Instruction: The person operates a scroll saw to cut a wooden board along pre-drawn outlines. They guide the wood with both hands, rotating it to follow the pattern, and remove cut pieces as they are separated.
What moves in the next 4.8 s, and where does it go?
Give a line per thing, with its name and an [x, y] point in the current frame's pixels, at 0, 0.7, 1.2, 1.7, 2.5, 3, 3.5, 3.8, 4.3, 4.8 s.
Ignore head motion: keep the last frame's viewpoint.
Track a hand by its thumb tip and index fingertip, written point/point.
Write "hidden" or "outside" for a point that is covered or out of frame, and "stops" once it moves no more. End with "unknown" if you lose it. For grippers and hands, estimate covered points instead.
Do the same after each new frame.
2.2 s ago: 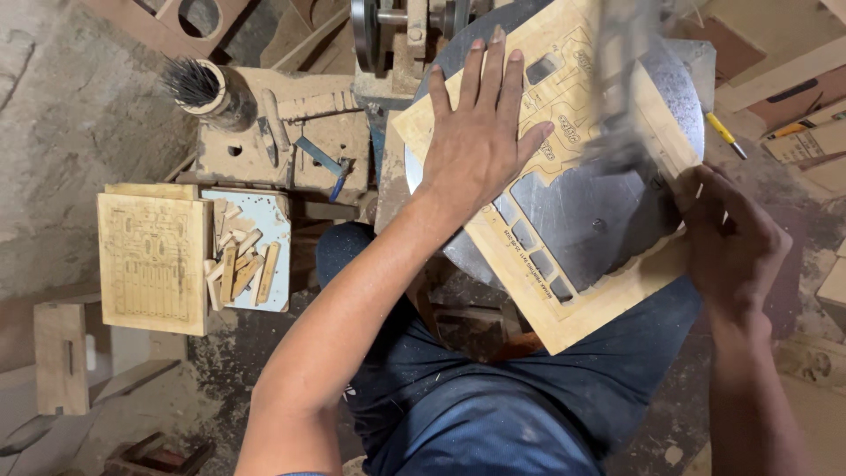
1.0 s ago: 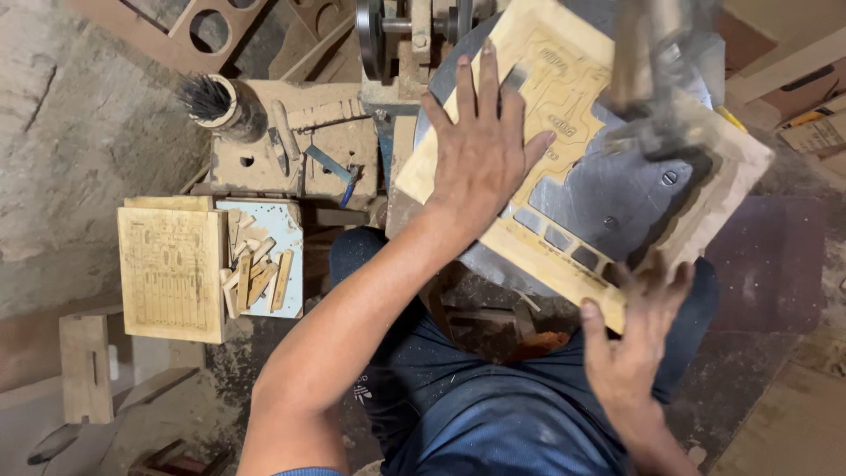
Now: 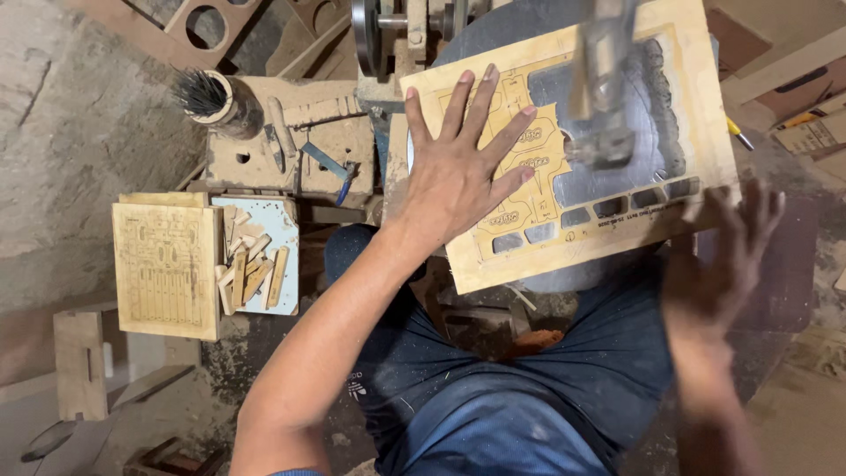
wooden board with printed outlines and cut-outs: [571, 139] [566, 130] [561, 128] [553, 134] [545, 126] [553, 119] [544, 111] [552, 113] [580, 124] [584, 125]
left hand: [532, 171]/[531, 109] [528, 176]/[514, 114] [529, 188]/[513, 125] [533, 202]/[526, 151] [537, 192]/[529, 144] [525, 181]/[533, 137] [564, 268]/[523, 175] [553, 263]/[522, 165] [541, 257]/[531, 158] [524, 255]/[531, 154]
right hand: [661, 220]/[689, 203] [598, 232]/[627, 184] [623, 206]/[661, 150] [627, 183]/[662, 115] [642, 151]/[656, 100] [663, 108]/[688, 49] [674, 148]/[709, 115] [672, 168]/[716, 124] [669, 212]/[729, 151] [655, 232]/[712, 172]

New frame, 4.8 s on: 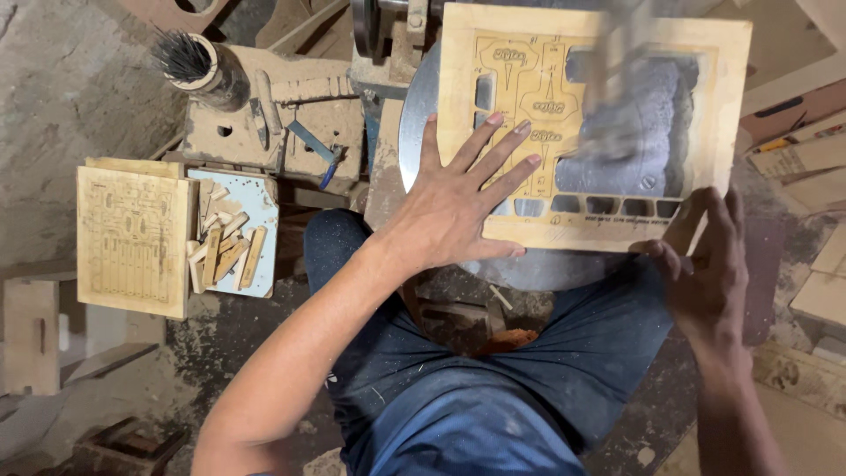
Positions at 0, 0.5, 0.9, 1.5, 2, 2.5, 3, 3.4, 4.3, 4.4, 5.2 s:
wooden board with printed outlines and cut-outs: [586, 132] [586, 130] [586, 130] [586, 122] [586, 118] [589, 111] [594, 106] [585, 102] [495, 126] [494, 125] [486, 119]
left hand: [517, 258]/[533, 157] [513, 253]/[531, 156] [511, 251]/[533, 154] [512, 244]/[534, 144] [510, 238]/[534, 137] [515, 235]/[536, 131] [520, 227]/[540, 126] [536, 232]/[535, 125] [411, 177]/[417, 165] [408, 177]/[417, 165] [402, 162]/[411, 145]
right hand: [644, 244]/[704, 189] [645, 244]/[705, 191] [640, 243]/[701, 194] [647, 235]/[704, 182] [649, 227]/[709, 178] [652, 223]/[712, 176] [614, 220]/[648, 187] [535, 212]/[578, 173] [594, 193]/[597, 169] [589, 193]/[591, 183] [579, 195]/[593, 188]

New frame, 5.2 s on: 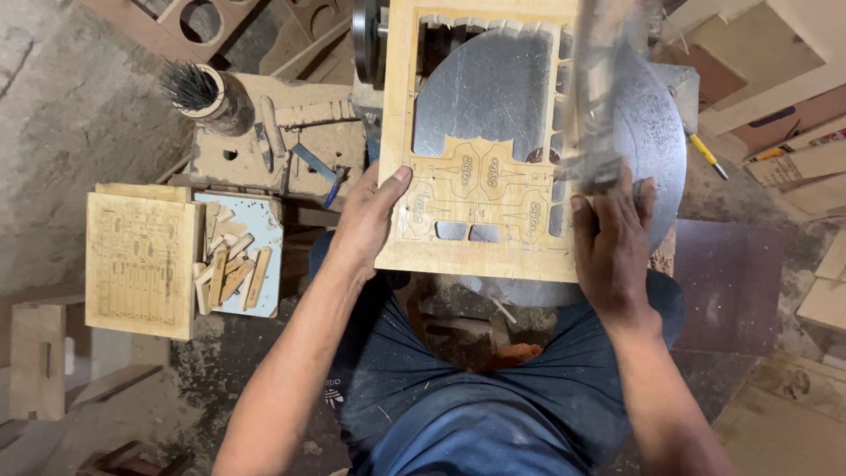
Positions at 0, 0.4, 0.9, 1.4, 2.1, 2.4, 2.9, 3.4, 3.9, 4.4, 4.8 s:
wooden board with printed outlines and cut-outs: [486, 130] [488, 131] [490, 126] [488, 144] [489, 211] [497, 229] [499, 226] [501, 219] [499, 217] [501, 217] [488, 217]
left hand: [406, 173]/[414, 156] [404, 169]/[417, 155] [406, 172]/[409, 155] [407, 70]/[398, 20] [375, 207]/[348, 163] [377, 247]/[392, 237] [377, 245]/[394, 236] [377, 238]/[395, 229] [377, 236]/[395, 228] [377, 233]/[394, 223] [379, 235]/[352, 191]
right hand: [579, 201]/[592, 194] [578, 198]/[585, 182] [571, 201]/[589, 188] [577, 193]/[587, 192] [585, 161]/[585, 145] [578, 150]/[579, 141] [601, 160]/[578, 166] [573, 156]/[576, 138] [587, 146]/[577, 155] [578, 149]/[607, 110] [583, 166]/[573, 152]

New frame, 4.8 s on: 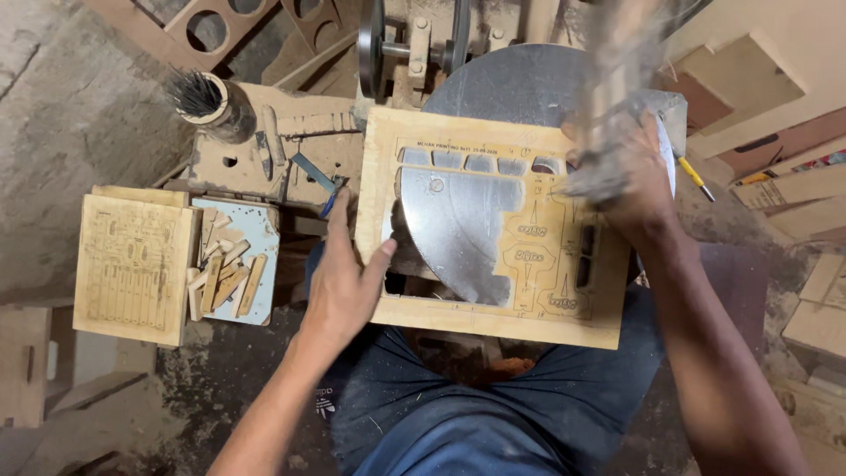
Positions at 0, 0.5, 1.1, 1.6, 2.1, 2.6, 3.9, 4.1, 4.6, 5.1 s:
wooden board with printed outlines and cut-outs: [494, 227] [480, 219] [487, 209] [492, 215] [516, 228] [529, 230] [560, 210] [527, 220] [516, 221] [563, 209]
left hand: [392, 242]/[366, 201] [528, 266]/[524, 193] [532, 256]/[526, 183] [532, 252]/[526, 187] [556, 259]/[540, 208] [503, 258]/[485, 226] [617, 206]/[609, 159] [590, 207]/[597, 181] [596, 199]/[593, 183] [471, 193]/[420, 145]
right hand: [582, 181]/[573, 168] [597, 144]/[595, 119] [603, 124]/[602, 107] [605, 201]/[622, 200] [487, 303]/[450, 291] [528, 346]/[478, 320] [437, 297]/[423, 258] [480, 299]/[473, 243] [683, 84]/[707, 72] unknown

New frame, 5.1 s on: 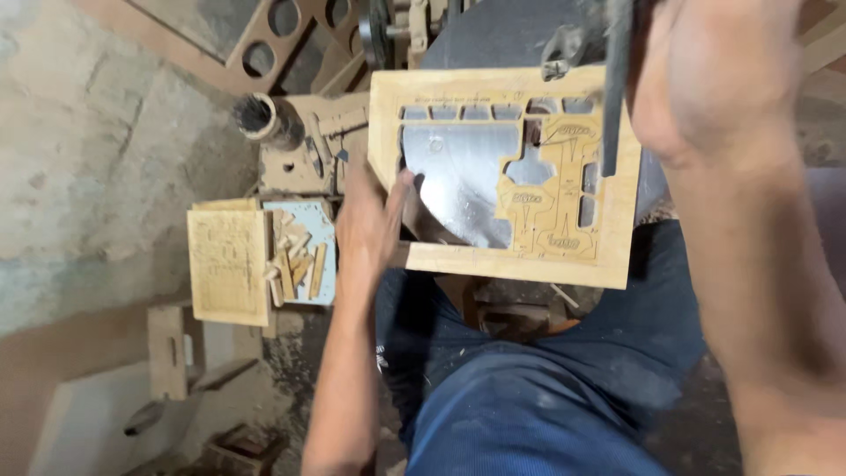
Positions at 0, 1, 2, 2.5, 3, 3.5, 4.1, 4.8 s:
wooden board with printed outlines and cut-outs: [505, 176] [357, 113] [377, 127] [486, 128] [456, 138] [456, 120] [482, 109] [480, 104]
left hand: [413, 173]/[372, 143] [355, 156]/[356, 154] [339, 141]/[349, 165] [347, 151]/[336, 153] [527, 189]/[506, 109] [531, 160]/[529, 136] [511, 209]/[496, 148] [491, 210]/[487, 169]

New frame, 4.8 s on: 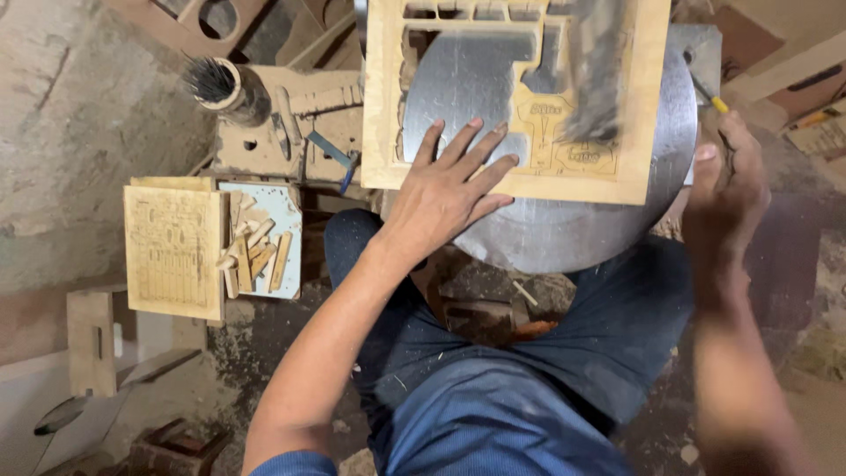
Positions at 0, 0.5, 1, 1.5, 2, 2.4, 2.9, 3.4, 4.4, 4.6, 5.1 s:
wooden board with printed outlines and cut-outs: [513, 82] [509, 85] [509, 85] [505, 82] [506, 78] [505, 77] [509, 68] [509, 79] [479, 112] [482, 156] [465, 189]
left hand: [509, 201]/[509, 157] [509, 198]/[510, 154] [509, 198]/[510, 154] [510, 197]/[508, 152] [509, 195]/[507, 151] [510, 192]/[508, 148] [512, 190]/[508, 145] [519, 198]/[512, 155] [389, 70]/[370, 44] [368, 168]/[362, 147] [379, 234]/[400, 220]
right hand: [689, 157]/[697, 133] [608, 184]/[637, 146] [610, 185]/[638, 146] [611, 179]/[636, 139] [612, 180]/[639, 140] [610, 174]/[631, 143] [616, 173]/[638, 143] [617, 172]/[637, 134] [568, 183]/[593, 125] [578, 173]/[598, 123] [566, 159]/[569, 136]

